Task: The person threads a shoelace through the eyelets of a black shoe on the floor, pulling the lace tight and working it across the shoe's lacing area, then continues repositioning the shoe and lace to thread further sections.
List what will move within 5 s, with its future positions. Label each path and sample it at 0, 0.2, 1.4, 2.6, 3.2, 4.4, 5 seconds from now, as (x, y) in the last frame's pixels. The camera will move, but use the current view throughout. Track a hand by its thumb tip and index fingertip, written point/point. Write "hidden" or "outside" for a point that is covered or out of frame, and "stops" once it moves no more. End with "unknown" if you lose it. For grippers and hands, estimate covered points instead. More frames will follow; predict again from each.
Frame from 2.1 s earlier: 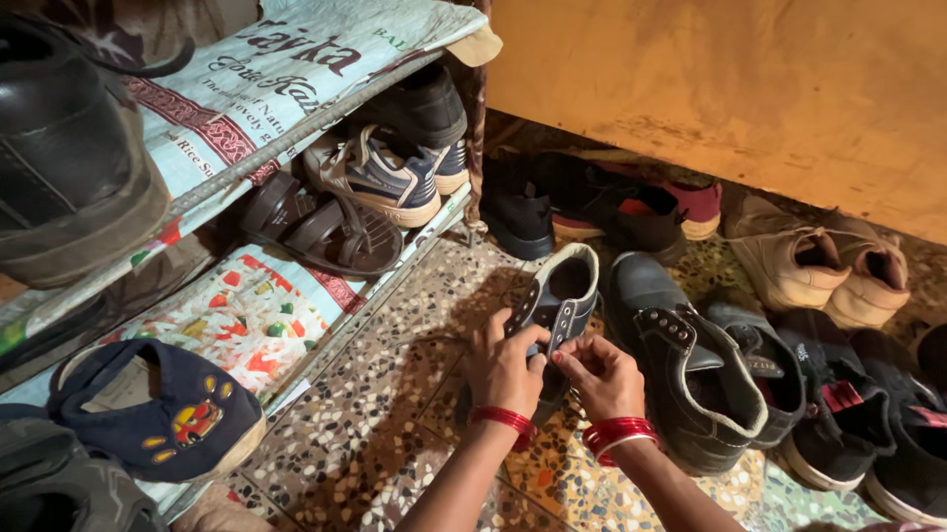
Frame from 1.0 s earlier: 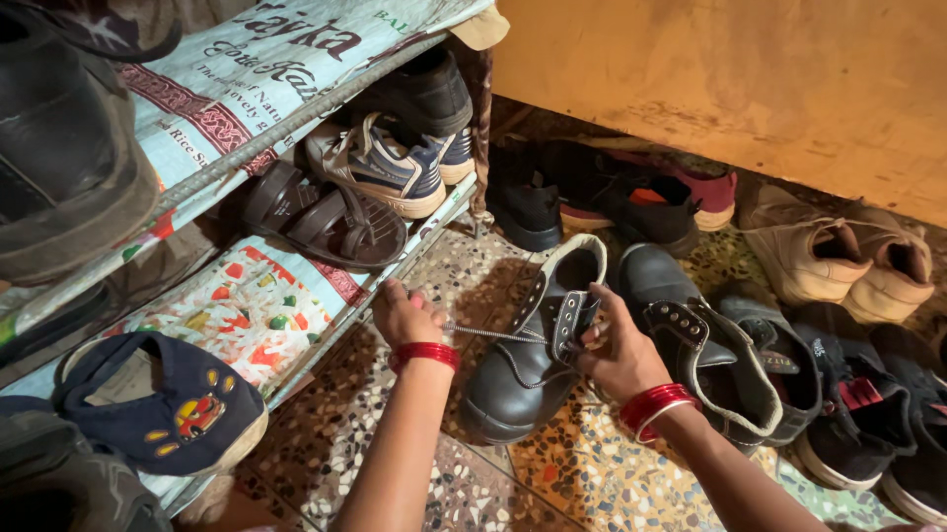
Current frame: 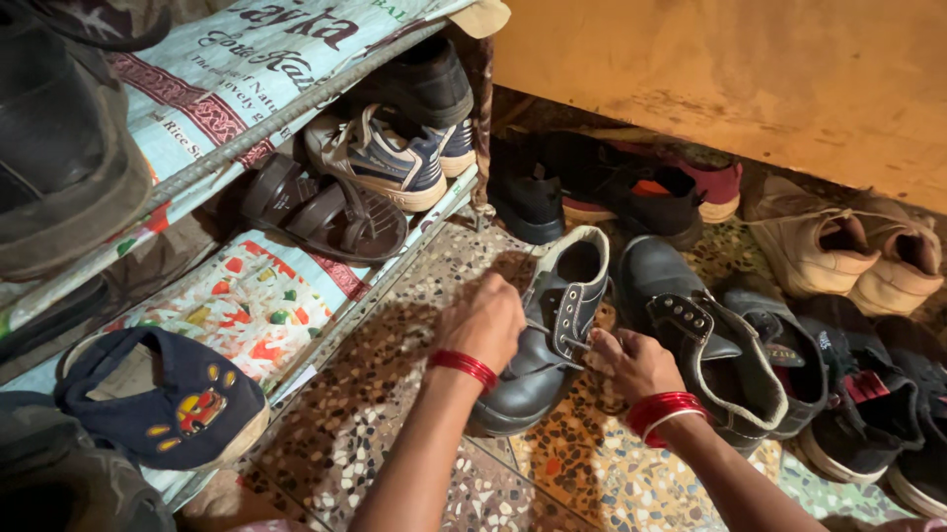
dark grey shoelace: (550, 337) (536, 325) (494, 338) (519, 310) (518, 320) (520, 316) (512, 311)
left hand: (513, 319)/(512, 322) (496, 303)/(487, 296) (432, 282)/(430, 274) (452, 295)/(443, 297) (520, 311)/(511, 311) (509, 308)/(508, 297) (491, 296)/(496, 298)
right hand: (590, 331)/(604, 339) (579, 335)/(591, 346) (570, 322)/(579, 295) (587, 312)/(576, 318) (515, 326)/(515, 314) (527, 318)/(534, 311) (514, 316)/(524, 308)

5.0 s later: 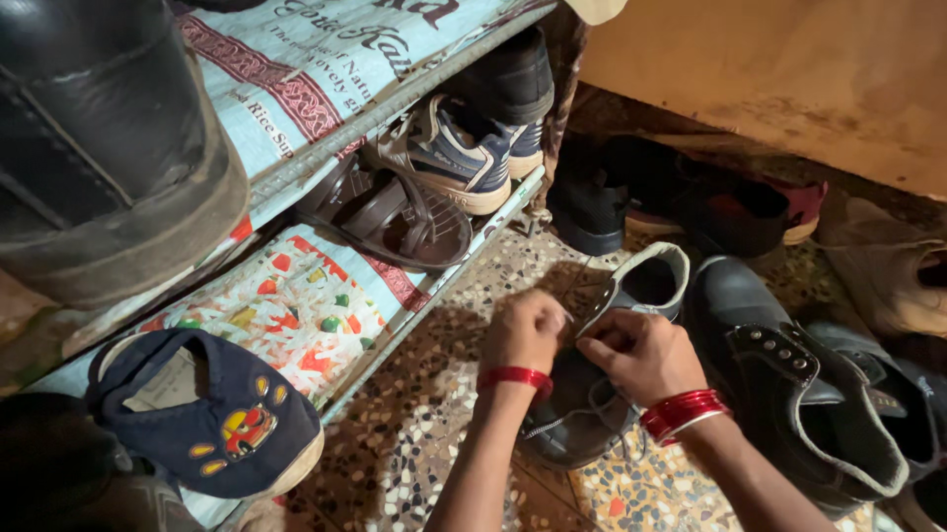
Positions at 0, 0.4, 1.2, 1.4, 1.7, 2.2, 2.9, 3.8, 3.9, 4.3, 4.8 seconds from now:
black leather shoe: (599, 358) (603, 360) (611, 359) (610, 358) (607, 358) (608, 360) (608, 362) (624, 372) stops
dark grey shoelace: (577, 334) (555, 322) (595, 351) (582, 329) (576, 331) (602, 347) (617, 353) (639, 374) (624, 358) (616, 377) (611, 342)
left hand: (552, 314)/(556, 316) (491, 224)/(499, 233) (568, 316)/(566, 320) (540, 285)/(540, 288) (528, 291)/(532, 297) (577, 316)/(577, 332) (566, 327)/(563, 328) (642, 373)/(620, 369) (621, 348)/(591, 347) (617, 333)/(588, 341) (551, 286)/(533, 308)
right hand: (583, 342)/(591, 332) (598, 329)/(596, 337) (636, 332)/(628, 327) (633, 345)/(638, 340) (647, 360)/(649, 351) (615, 362)/(622, 344) (669, 372)/(662, 344) (634, 382)/(633, 366) (645, 376)/(644, 370) (631, 393)/(637, 352) (652, 378)/(650, 369)

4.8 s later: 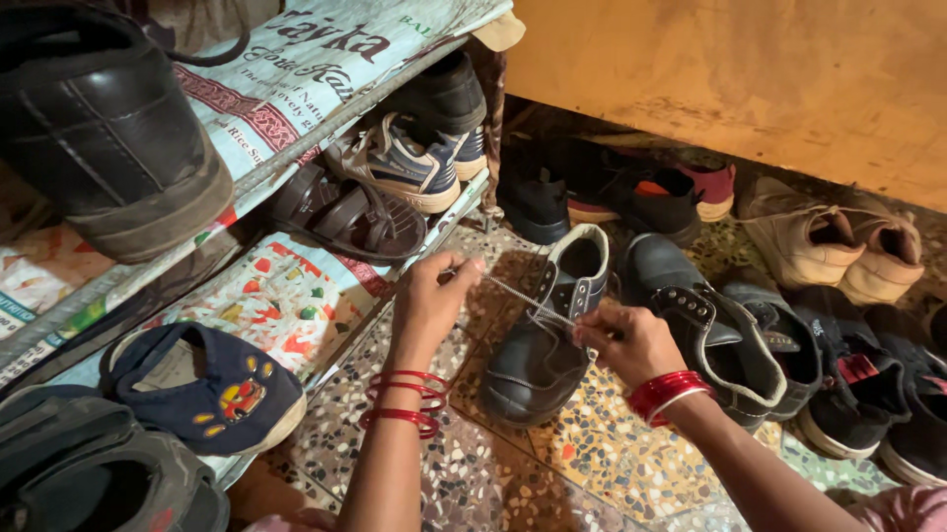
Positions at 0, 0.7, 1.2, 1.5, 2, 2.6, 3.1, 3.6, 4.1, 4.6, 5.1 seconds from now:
dark grey shoelace: (539, 306) (550, 318) (553, 331) (562, 324) (579, 325) (581, 325) (590, 333) (603, 303) (604, 308) (563, 322) (563, 322)
left hand: (482, 262)/(472, 283) (554, 302)/(555, 296) (552, 302)/(549, 304) (560, 313)/(557, 314) (570, 316)/(568, 317) (577, 315)/(572, 316) (570, 320)/(567, 302) (540, 293)/(542, 289) (539, 313)/(546, 307) (534, 310)/(539, 306) (522, 309)/(524, 311)
right hand: (576, 333)/(577, 327) (552, 329)/(558, 319) (568, 334)/(594, 323) (567, 331)/(597, 321) (594, 333)/(594, 320) (586, 333)/(592, 321) (621, 303)/(616, 304) (704, 240)/(703, 242) (651, 249)/(648, 246) (575, 320)/(577, 315) (608, 302)/(602, 308)

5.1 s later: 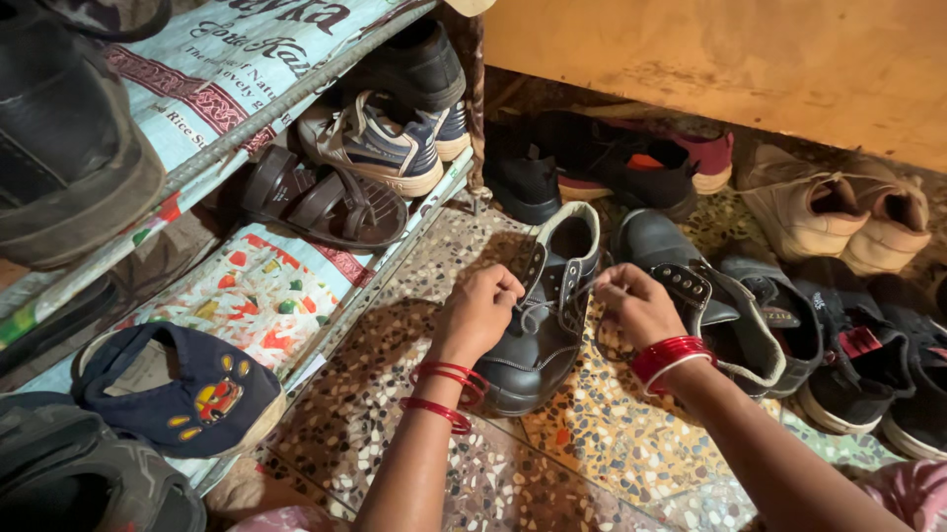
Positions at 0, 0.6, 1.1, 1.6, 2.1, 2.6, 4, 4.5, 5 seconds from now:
dark grey shoelace: (553, 304) (554, 308) (565, 307) (565, 307) (554, 304) (554, 304) (546, 290) (543, 288) (539, 291)
left hand: (511, 292)/(513, 294) (537, 313)/(534, 294) (551, 301)/(538, 303) (543, 299)/(537, 290) (528, 299)/(521, 288) (530, 307)/(516, 286) (515, 267)/(511, 278) (515, 278)/(511, 285) (491, 273)/(497, 280)
right hand: (600, 282)/(594, 289) (639, 262)/(639, 267) (591, 301)/(589, 307) (599, 312)/(603, 314) (591, 299)/(594, 318) (605, 299)/(606, 304) (605, 293)/(606, 299) (579, 291)/(581, 269) (584, 300)/(576, 290)

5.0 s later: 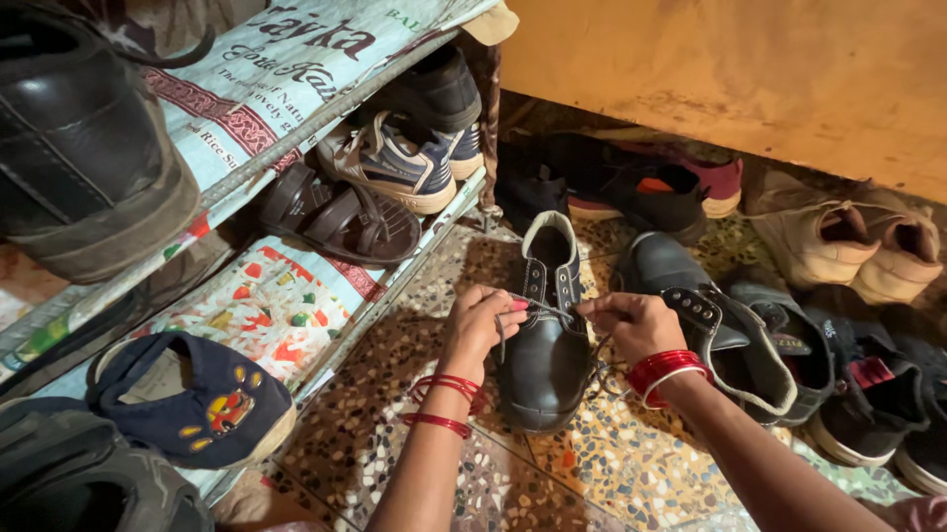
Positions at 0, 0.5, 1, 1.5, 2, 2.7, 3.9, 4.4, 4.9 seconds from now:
dark grey shoelace: (549, 310) (548, 306) (542, 290) (549, 302) (541, 302) (548, 312) (546, 306) (529, 313) (526, 309)
left hand: (502, 292)/(507, 298) (511, 294)/(512, 301) (495, 273)/(493, 288) (549, 290)/(543, 310) (488, 278)/(482, 285) (542, 304)/(539, 303) (539, 306)/(517, 289) (516, 303)/(516, 293) (523, 303)/(515, 289)
right hand: (594, 320)/(586, 311) (591, 309)/(585, 300) (572, 301)/(567, 296) (549, 310)/(544, 289) (581, 318)/(585, 321) (552, 314)/(554, 310) (558, 310)/(560, 300) (540, 307)/(542, 298) (532, 304)/(537, 295)

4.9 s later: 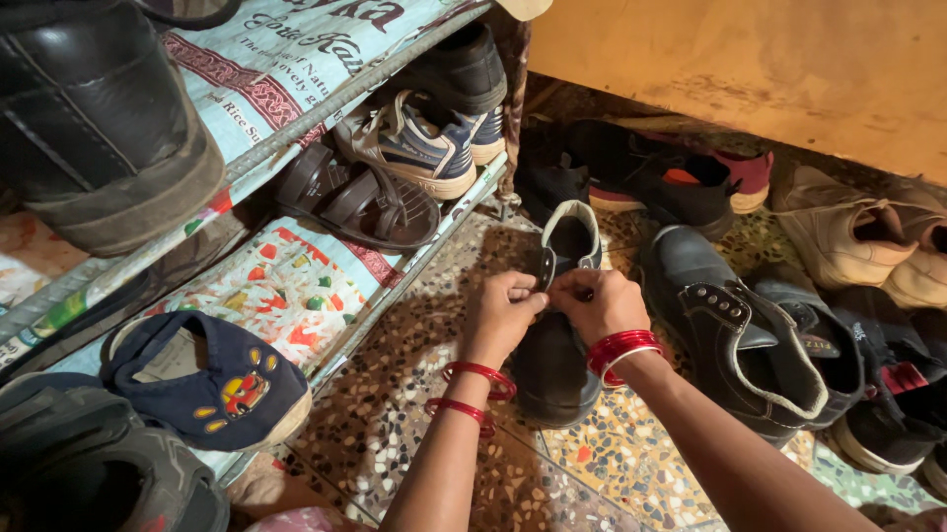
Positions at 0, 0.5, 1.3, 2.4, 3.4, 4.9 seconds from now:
dark grey shoelace: (546, 300) (532, 284) (558, 297) stops
left hand: (543, 294)/(534, 279) (490, 253)/(493, 258) (525, 285)/(520, 264) (509, 277)/(474, 235) (542, 306)/(528, 292) (528, 295)/(528, 299)
right hand: (553, 295)/(558, 286) (570, 288)/(560, 278) (591, 295)/(582, 278) (582, 314)/(596, 269) (584, 311)/(606, 284) (618, 291)/(626, 287)

